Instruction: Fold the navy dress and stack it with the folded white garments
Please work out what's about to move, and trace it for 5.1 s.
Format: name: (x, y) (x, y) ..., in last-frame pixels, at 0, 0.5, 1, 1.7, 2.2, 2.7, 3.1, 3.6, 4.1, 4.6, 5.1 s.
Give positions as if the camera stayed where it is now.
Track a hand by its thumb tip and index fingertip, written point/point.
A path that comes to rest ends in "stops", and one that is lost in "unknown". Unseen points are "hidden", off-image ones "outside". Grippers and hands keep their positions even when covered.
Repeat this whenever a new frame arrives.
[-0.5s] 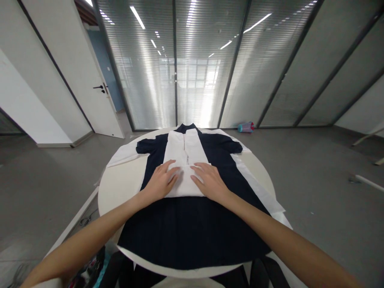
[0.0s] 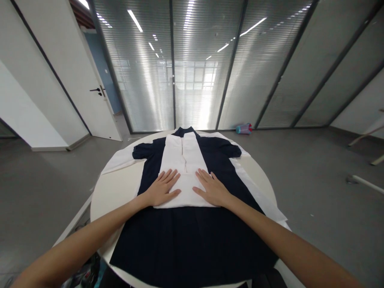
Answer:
folded white shirt: (184, 171) (185, 172) (185, 176) (184, 175) (187, 178) (186, 178) (187, 178) (186, 180) stops
left hand: (179, 191)/(181, 175) (172, 156)/(173, 153) (185, 141)/(184, 138) (187, 136)/(186, 134) (174, 147)/(179, 140) (169, 149)/(180, 147) (176, 151)/(177, 151) (175, 164)/(174, 159) (178, 162)/(183, 157) (179, 161)/(182, 154) (182, 161)/(182, 153)
right hand: (192, 189)/(194, 174) (199, 183)/(197, 175) (200, 184)/(196, 176) (202, 173)/(199, 166) (196, 143)/(193, 142) (195, 150)/(193, 148) (195, 155)/(195, 151) (198, 163)/(194, 161) (196, 163)/(194, 164) (191, 164)/(194, 164) (182, 159)/(183, 152)

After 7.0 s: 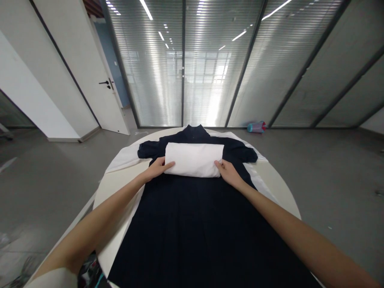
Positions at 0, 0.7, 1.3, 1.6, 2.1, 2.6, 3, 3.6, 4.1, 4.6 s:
folded white shirt: (194, 160) (191, 161) (192, 161) (191, 159) (192, 145) (190, 154) (190, 155) (191, 156) (179, 147) (182, 154)
left hand: (176, 162)/(176, 161) (184, 148)/(185, 144) (184, 149)/(182, 151) (184, 148)/(181, 149) (181, 138)/(179, 135) (185, 150)/(185, 149) (183, 161)/(182, 150) (180, 160)/(176, 149) (169, 152)/(167, 143) (159, 143)/(164, 145)
right hand: (214, 160)/(217, 168) (199, 148)/(198, 145) (200, 149)/(199, 150) (199, 149)/(201, 149) (204, 138)/(207, 137) (193, 145)/(192, 140) (192, 152)/(197, 144) (190, 149)/(193, 142) (180, 143)/(183, 137) (183, 147)/(190, 148)

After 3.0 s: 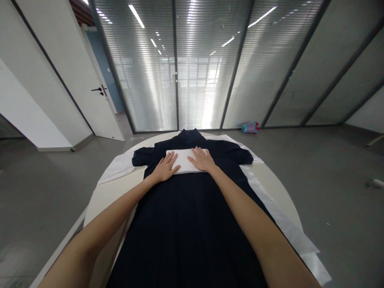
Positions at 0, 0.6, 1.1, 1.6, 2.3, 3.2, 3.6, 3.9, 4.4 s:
folded white shirt: (186, 161) (187, 161) (175, 153) (178, 160) (263, 173) (266, 178) stops
navy short-sleeved dress: (188, 205) (188, 205) (188, 205) (188, 205) (188, 205) (188, 205) (188, 205) (188, 205) (183, 196)
left hand: (179, 167)/(178, 155) (176, 166)/(172, 155) (165, 158)/(163, 149) (154, 149)/(160, 151) (159, 153)/(161, 157) (171, 174)/(173, 167) (177, 195)/(179, 178) (158, 163)/(158, 158) (133, 149)/(127, 150)
right hand: (188, 157)/(193, 149) (186, 154)/(189, 147) (175, 148)/(179, 142) (178, 153)/(186, 153) (263, 165)/(274, 166) (221, 167)/(220, 159) (201, 184)/(200, 171) stops

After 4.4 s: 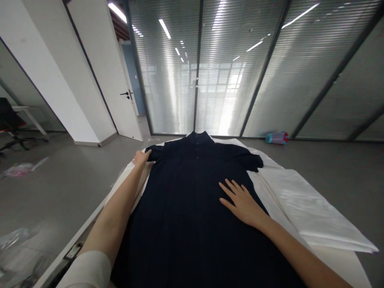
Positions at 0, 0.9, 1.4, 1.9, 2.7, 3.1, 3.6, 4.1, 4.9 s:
left hand: (150, 151)/(145, 151) (182, 160)/(180, 153) (184, 159)/(185, 153) (185, 163)/(185, 156) stops

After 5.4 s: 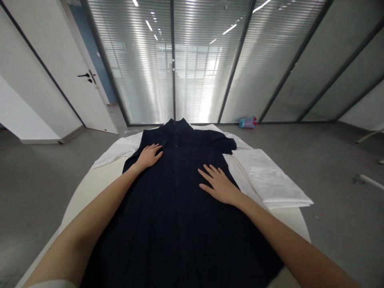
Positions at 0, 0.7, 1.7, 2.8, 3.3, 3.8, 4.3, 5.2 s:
left hand: (162, 152)/(162, 146) (162, 152)/(162, 147) (162, 152)/(162, 147) (162, 152)/(162, 146) (165, 128)/(168, 136) (172, 130)/(169, 122) (171, 127)/(171, 122) (176, 136)/(183, 131)

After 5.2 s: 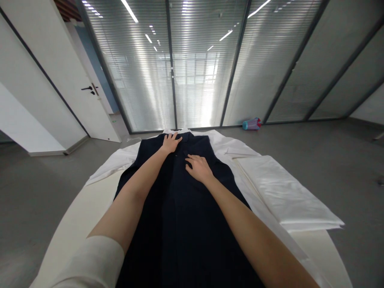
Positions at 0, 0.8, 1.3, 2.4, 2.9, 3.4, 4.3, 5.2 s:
navy short-sleeved dress: (177, 204) (177, 205) (176, 215) (176, 215) (176, 215) (176, 215) (172, 219) (174, 220)
left hand: (176, 145)/(183, 139) (190, 147)/(186, 140) (184, 145)/(184, 140) (149, 189)/(141, 198) (149, 190)/(141, 200) (150, 192)/(142, 199) (150, 191)/(142, 199) outside
right hand: (187, 165)/(185, 160) (187, 165)/(184, 160) (187, 165)/(185, 160) (187, 165)/(185, 160) (196, 173)/(190, 168) (272, 259)/(265, 254) outside (243, 190)/(234, 184)

